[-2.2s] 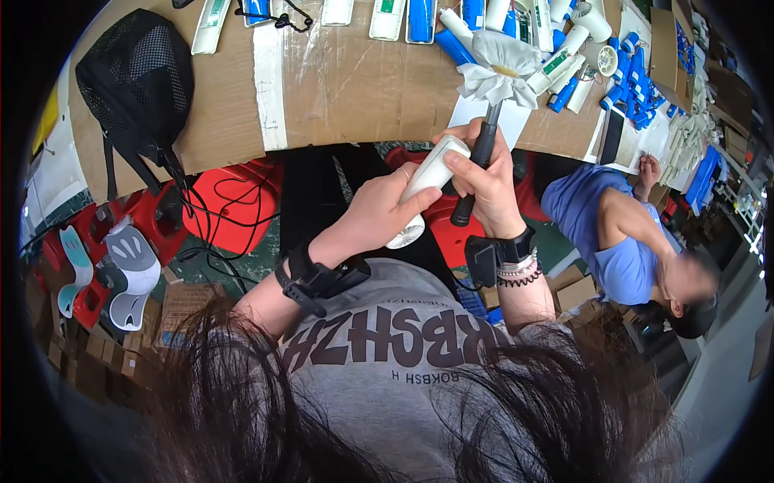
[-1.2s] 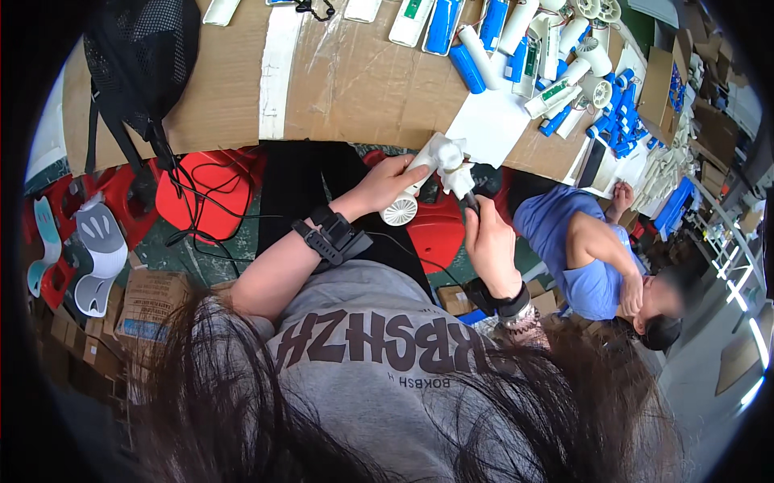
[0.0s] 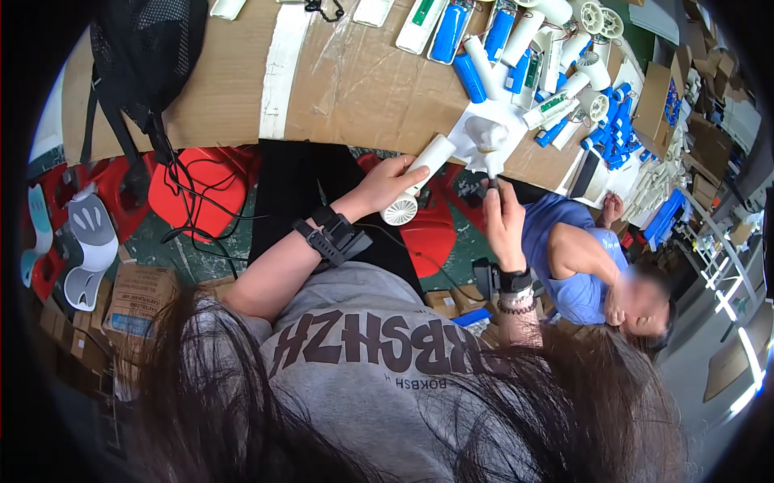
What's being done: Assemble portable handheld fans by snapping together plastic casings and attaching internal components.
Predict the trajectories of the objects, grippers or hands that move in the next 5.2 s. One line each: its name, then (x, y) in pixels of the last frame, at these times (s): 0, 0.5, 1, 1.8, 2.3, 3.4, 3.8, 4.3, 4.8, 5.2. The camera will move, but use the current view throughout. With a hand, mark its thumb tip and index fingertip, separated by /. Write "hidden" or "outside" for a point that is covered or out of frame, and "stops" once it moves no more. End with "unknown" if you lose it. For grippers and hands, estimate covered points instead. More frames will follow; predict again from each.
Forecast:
white handheld fan: (418, 176) (405, 187) (508, 221) (541, 231) (571, 293) (609, 415) (587, 409) (592, 449) (581, 460) (580, 455)
hammer with cloth-wrapped head: (492, 173) (463, 112) stops
left hand: (426, 172)/(426, 175) (418, 199)/(405, 179) (503, 242)/(497, 188) (523, 245)/(524, 202) (566, 292)/(560, 256) (644, 374)/(599, 374) (625, 364)/(579, 376) (580, 429)/(564, 397) (542, 437)/(541, 410) (558, 438)/(548, 405)
right hand: (491, 190)/(486, 185) (480, 123)/(486, 105) (618, 185)/(552, 189) (624, 189)/(574, 210) (667, 268)/(622, 255) (715, 365)/(681, 379) (705, 351)/(667, 366) (682, 421)/(643, 448) (668, 458)/(593, 477) (671, 444)/(597, 454)

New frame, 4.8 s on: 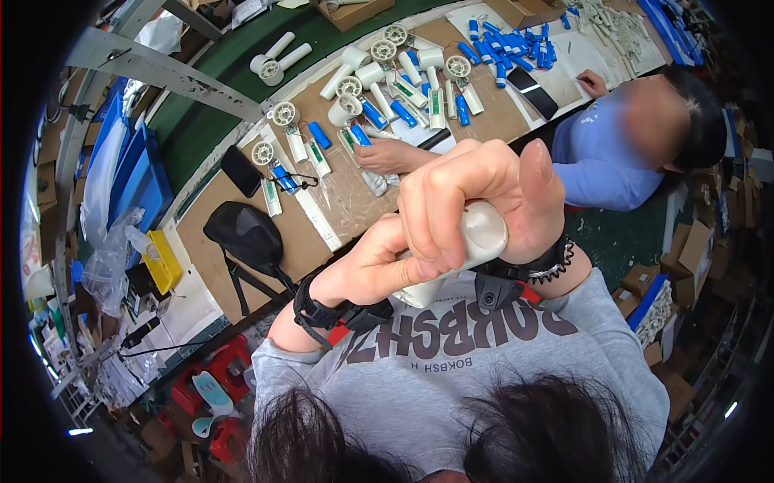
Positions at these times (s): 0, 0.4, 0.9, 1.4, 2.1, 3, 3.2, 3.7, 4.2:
white handheld fan: (450, 256) (444, 252) (431, 206) (386, 138) hidden hidden hidden hidden hidden
left hand: (435, 268)/(452, 256) (430, 256)/(456, 249) (439, 191)/(452, 201) (389, 159)/(374, 131) (293, 210)/(282, 201) (194, 130)/(194, 110) (91, 111)/(108, 68) (90, 159)/(99, 126) (103, 193)/(109, 169)
right hand: (550, 120)/(459, 259) (514, 118)/(462, 239) (449, 114)/(453, 151) (398, 117)/(400, 128) outside outside outside outside outside

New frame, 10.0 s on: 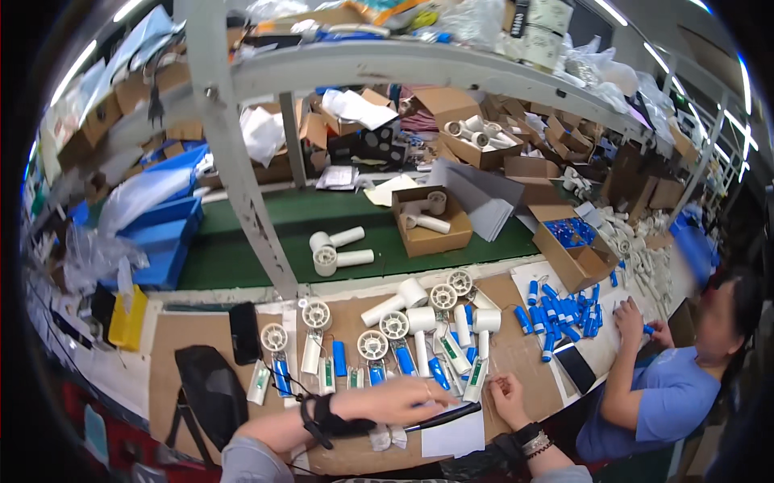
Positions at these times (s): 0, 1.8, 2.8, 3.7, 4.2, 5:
right hand: (492, 383)/(492, 380) (416, 402)/(409, 395) (417, 395)/(409, 393) (413, 399)/(408, 396) stops

